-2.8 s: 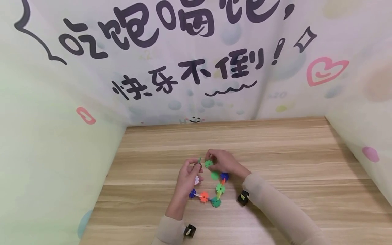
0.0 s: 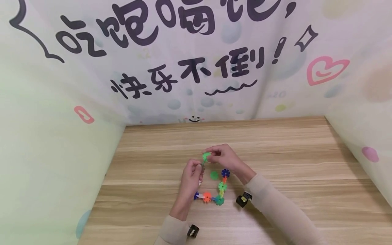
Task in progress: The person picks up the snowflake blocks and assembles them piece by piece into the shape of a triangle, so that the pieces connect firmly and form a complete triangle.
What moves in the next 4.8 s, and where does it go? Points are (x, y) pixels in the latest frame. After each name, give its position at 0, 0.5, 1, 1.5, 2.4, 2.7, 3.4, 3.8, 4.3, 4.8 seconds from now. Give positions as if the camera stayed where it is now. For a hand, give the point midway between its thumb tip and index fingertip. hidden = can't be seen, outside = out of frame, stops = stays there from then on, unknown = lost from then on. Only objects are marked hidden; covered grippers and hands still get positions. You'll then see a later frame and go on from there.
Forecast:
multicolored snowflake block assembly: (207, 197) (207, 196) (208, 194) (209, 193) (205, 194) (200, 198) (198, 197) (198, 193) (199, 191) (208, 185)
light green snowflake block: (206, 157) (205, 156) (208, 154) (207, 154) (206, 154) (205, 156) (202, 155) (196, 151) (196, 152) (201, 150)
light green snowflake block: (214, 175) (214, 175) (214, 175) (214, 175) (214, 175) (214, 175) (218, 169) (217, 164) (219, 161) (220, 155)
left hand: (201, 164) (201, 163) (204, 162) (204, 161) (202, 161) (202, 163) (198, 161) (193, 158) (195, 159) (205, 161)
right hand: (205, 155) (205, 154) (206, 152) (206, 152) (215, 160) (211, 174) (215, 169) (216, 165) (216, 163) (217, 158)

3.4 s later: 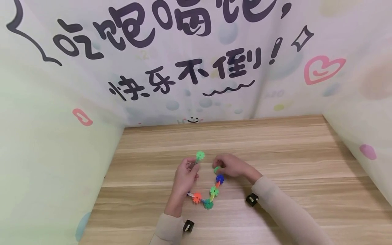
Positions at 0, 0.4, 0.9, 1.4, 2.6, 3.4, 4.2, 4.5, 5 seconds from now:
multicolored snowflake block assembly: (197, 198) (197, 193) (198, 192) (206, 186) (184, 175) (183, 175) (182, 172) stops
light green snowflake block: (200, 156) (194, 152) (195, 153) (199, 150) (195, 143) stops
light green snowflake block: (217, 169) (215, 165) (217, 162) (218, 156) (215, 154) stops
left hand: (197, 162) (191, 159) (194, 160) (204, 161) (211, 167) (210, 165) (210, 161) stops
right hand: (214, 170) (215, 166) (215, 164) (215, 159) (215, 152) (214, 151) (214, 151) (212, 152) (211, 152)

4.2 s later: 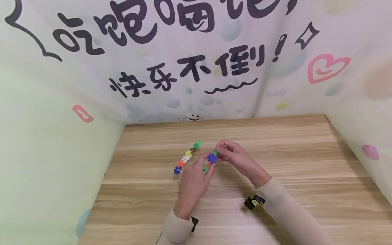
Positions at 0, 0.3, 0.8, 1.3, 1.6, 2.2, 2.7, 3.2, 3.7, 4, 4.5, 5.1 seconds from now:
multicolored snowflake block assembly: (183, 171) (183, 170) (182, 170) (182, 171) (183, 171) (205, 179) (209, 182) stops
light green snowflake block: (199, 144) (198, 142) (199, 142) (195, 140) (193, 138) (194, 139) (197, 141) (202, 141) (205, 141) stops
light green snowflake block: (216, 153) (216, 153) (215, 154) (214, 150) (214, 148) (225, 144) (225, 146) (216, 147) (213, 148) stops
left hand: (212, 160) (212, 160) (211, 159) (209, 158) (210, 157) (188, 146) (192, 149) (199, 150) stops
right hand: (216, 150) (214, 150) (212, 151) (211, 150) (209, 156) (222, 154) (223, 155) (216, 155) stops

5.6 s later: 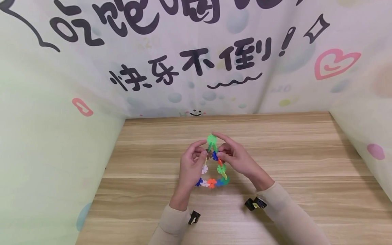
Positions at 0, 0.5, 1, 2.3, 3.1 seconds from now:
multicolored snowflake block assembly: (212, 183) (213, 184) (214, 186) (217, 180) (223, 179)
light green snowflake block: (211, 139) (211, 138) (212, 139) (218, 137) (219, 142)
light green snowflake block: (214, 147) (214, 147) (215, 147) (221, 143) (222, 147)
left hand: (206, 147) (206, 149) (208, 149) (214, 150) (217, 153)
right hand: (214, 143) (214, 143) (214, 143) (220, 140) (229, 161)

